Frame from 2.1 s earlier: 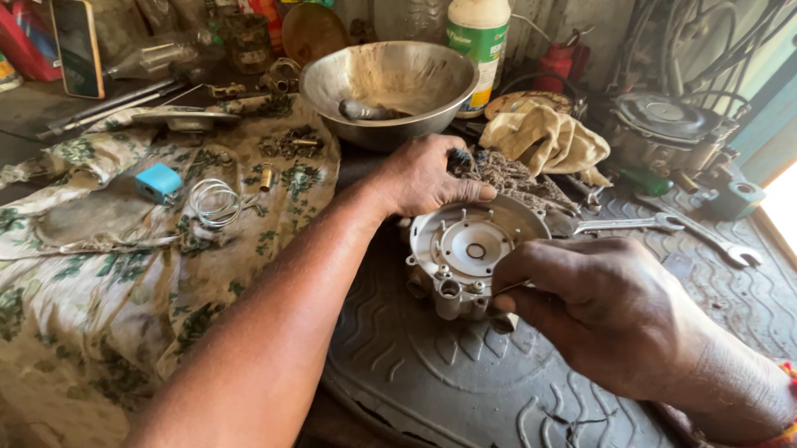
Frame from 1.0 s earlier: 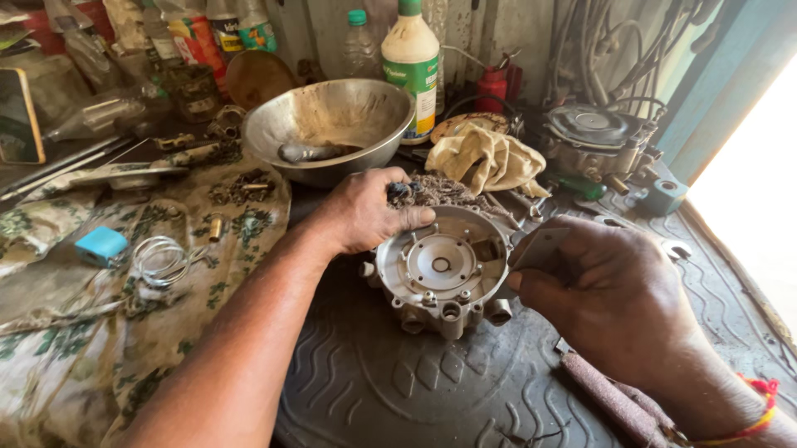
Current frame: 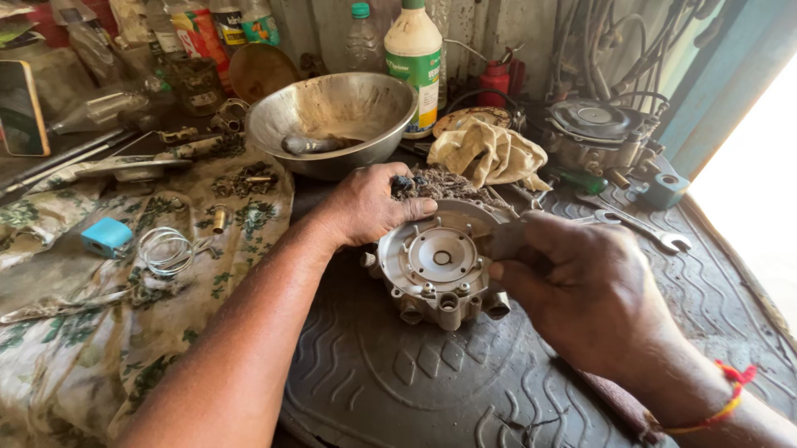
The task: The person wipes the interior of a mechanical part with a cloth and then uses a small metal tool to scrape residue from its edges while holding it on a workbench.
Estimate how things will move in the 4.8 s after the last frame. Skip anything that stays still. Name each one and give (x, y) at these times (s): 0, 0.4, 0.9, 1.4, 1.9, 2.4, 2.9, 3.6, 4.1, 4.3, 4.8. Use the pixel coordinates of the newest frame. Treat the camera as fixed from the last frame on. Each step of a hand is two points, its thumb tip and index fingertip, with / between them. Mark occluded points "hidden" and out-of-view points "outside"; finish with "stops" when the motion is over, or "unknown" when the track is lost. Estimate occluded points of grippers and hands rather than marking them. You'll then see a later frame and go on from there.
round silver metal housing: (442, 260) (443, 267) (426, 276) stops
flat metal scraper blade: (502, 241) (544, 240) (544, 251) (555, 280) (544, 310) (541, 312) (536, 316) (544, 309) (543, 300) stops
dirty dark gray-brown rag: (441, 185) (439, 196) (390, 206) (389, 209) stops
left hand: (433, 212)/(410, 191) (424, 217)/(405, 178) (417, 226)/(388, 204) (409, 227)/(381, 211) (405, 234)/(391, 201) (405, 234)/(390, 197) (406, 235)/(390, 192) (404, 235)/(388, 203) (404, 234)/(388, 197) (405, 232)/(389, 197) (406, 231)/(391, 204)
right hand: (495, 275)/(502, 264) (516, 258)/(528, 245) (524, 266)/(538, 257) (525, 288)/(552, 286) (523, 304)/(552, 307) (518, 307)/(546, 318) (520, 311)/(542, 316) (527, 308)/(549, 312) (529, 302)/(550, 302) stops

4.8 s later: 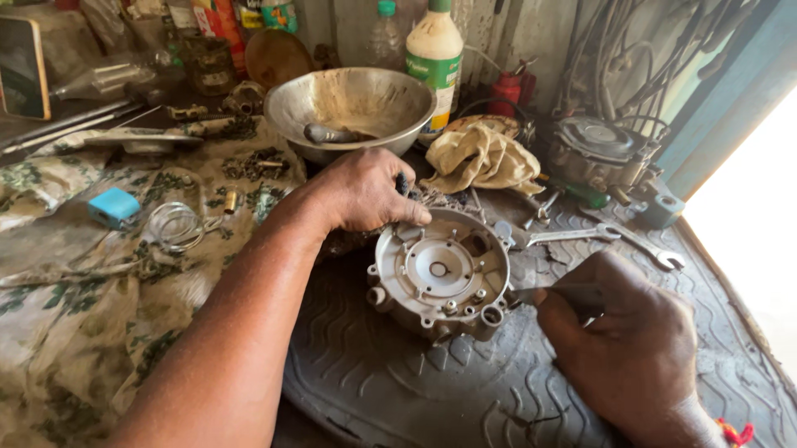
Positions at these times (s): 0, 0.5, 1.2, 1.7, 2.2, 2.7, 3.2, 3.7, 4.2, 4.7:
flat metal scraper blade: (558, 296) (558, 297) (547, 325) (576, 283) (599, 276) (542, 320) (537, 325) (529, 320) (529, 324) (528, 328)
right hand: (545, 299)/(568, 301) (541, 300)/(560, 300) (531, 311)/(547, 329) (561, 281)/(573, 285) (579, 291)/(577, 273) (544, 343)/(546, 301) (536, 346)/(533, 319) (537, 350)/(535, 322) stops

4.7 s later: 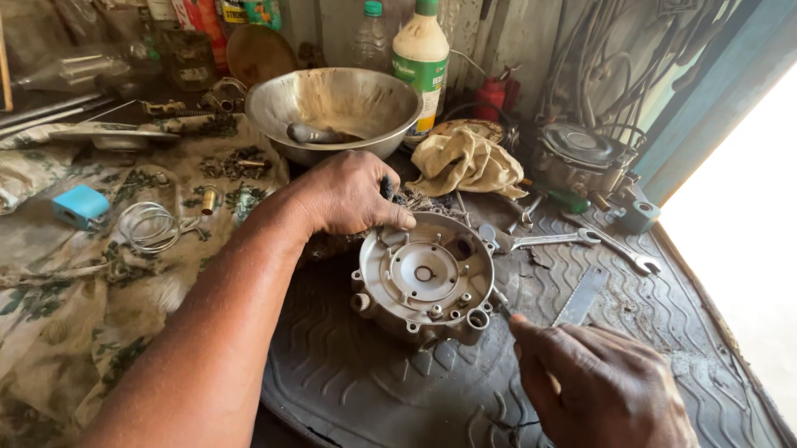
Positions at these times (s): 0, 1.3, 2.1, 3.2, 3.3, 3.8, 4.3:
flat metal scraper blade: (512, 322) (514, 309) (521, 321) (538, 303) (536, 299) (536, 303) (514, 303)
dirty dark gray-brown rag: (387, 204) (387, 199) (387, 201) (385, 197) (386, 196) (371, 203) (372, 202)
left hand: (408, 220)/(390, 192) (408, 219)/(393, 189) (407, 218)/(392, 192) (410, 219)/(388, 201) (408, 219)/(387, 201) (396, 222)/(369, 205) (396, 219)/(381, 190)
right hand: (520, 344)/(516, 321) (518, 339)/(517, 315) (514, 336)/(510, 311) (541, 305)/(545, 286) (546, 311)/(553, 288) (531, 309)/(537, 299) (524, 317)/(517, 299)

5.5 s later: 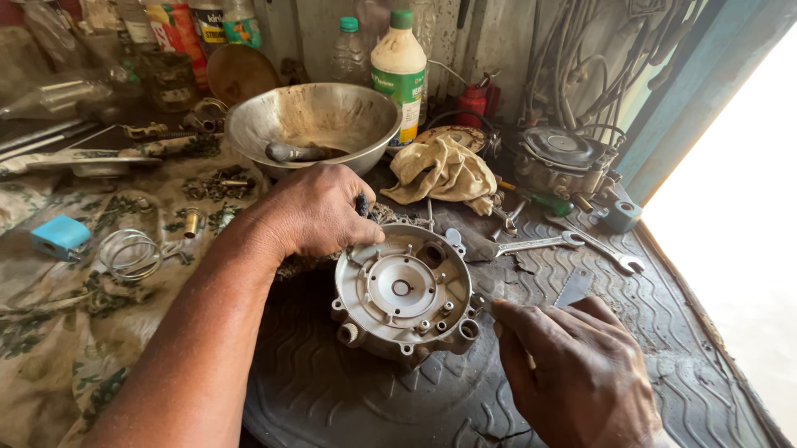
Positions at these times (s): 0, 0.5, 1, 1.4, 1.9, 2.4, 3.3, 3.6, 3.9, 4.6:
round silver metal housing: (401, 290) (402, 292) (400, 293) (400, 287) (400, 290) (397, 292) (384, 285) stops
flat metal scraper blade: (498, 316) (500, 317) (488, 316) (489, 308) (496, 311) (493, 315) (516, 300) (519, 302) (501, 334) (467, 329)
dirty dark gray-brown rag: (356, 224) (356, 225) (352, 226) (353, 221) (353, 223) (353, 223) (354, 215) (349, 222) (333, 225) (341, 228)
left hand: (371, 240)/(365, 211) (368, 240)/(359, 214) (372, 240)/(366, 206) (370, 238)/(364, 204) (374, 239)/(364, 203) (373, 241)/(363, 210) (390, 239)/(381, 214) (380, 239)/(364, 222) (370, 248)/(351, 223) (361, 239)/(359, 222)
right hand: (500, 326)/(497, 314) (498, 322)/(492, 309) (495, 334)/(492, 318) (501, 329)/(491, 316) (508, 332)/(501, 319) (508, 336)/(495, 314) (526, 317)/(528, 306) (528, 314)/(536, 310) (509, 340)/(508, 329) (480, 349)/(480, 335)

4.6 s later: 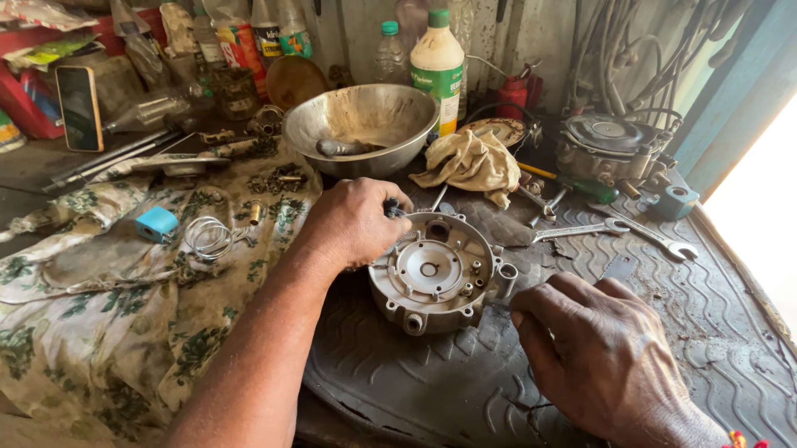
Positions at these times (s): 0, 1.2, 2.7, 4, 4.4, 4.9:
flat metal scraper blade: (508, 304) (509, 313) (507, 295) (502, 302) (512, 284) (523, 264)
left hand: (408, 223)/(406, 209) (412, 228)/(376, 193) (410, 226)/(380, 211) (409, 229)/(377, 202) (408, 228)/(376, 196) (408, 229)/(375, 192)
right hand: (521, 322)/(521, 310) (523, 321)/(525, 317) (515, 306)/(517, 300) (517, 315)/(504, 299) (519, 321)/(507, 312) (527, 289)/(530, 269)

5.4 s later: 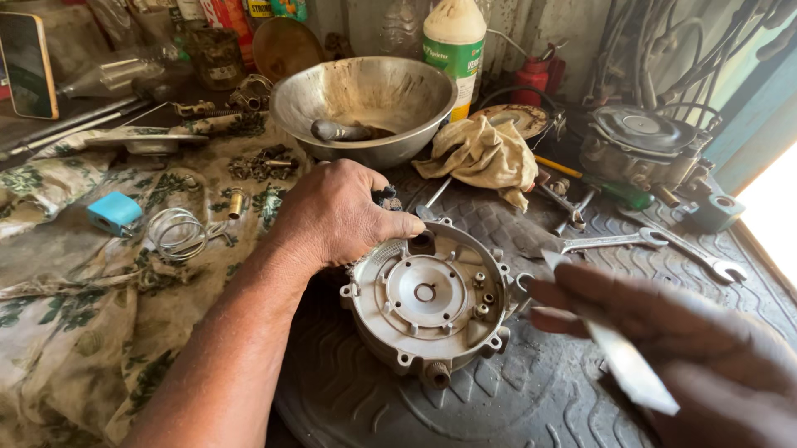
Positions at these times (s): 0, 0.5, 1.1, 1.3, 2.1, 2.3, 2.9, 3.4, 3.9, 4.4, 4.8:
flat metal scraper blade: (610, 339) (590, 318) (586, 336) (571, 337) (579, 338) (566, 315) (561, 319) (560, 326) (561, 328) (554, 329) (537, 347)
left hand: (418, 232)/(380, 195) (418, 234)/(379, 186) (414, 231)/(374, 184) (415, 230)/(378, 184) (417, 229)/(377, 184) (414, 227)/(379, 198) (418, 228)/(385, 211) (420, 225)/(385, 206) (413, 225)/(378, 202) (411, 228)/(375, 183) (417, 232)/(391, 209)
right hand: (596, 332)/(562, 272) (560, 339)/(556, 316) (550, 333)/(548, 313) (549, 351)/(545, 326) (542, 344)/(544, 327) (542, 333)/(546, 317) (538, 334)/(542, 316) (545, 338)/(548, 322) (547, 340)/(549, 323) (540, 348)/(540, 332) (534, 353)/(535, 335)

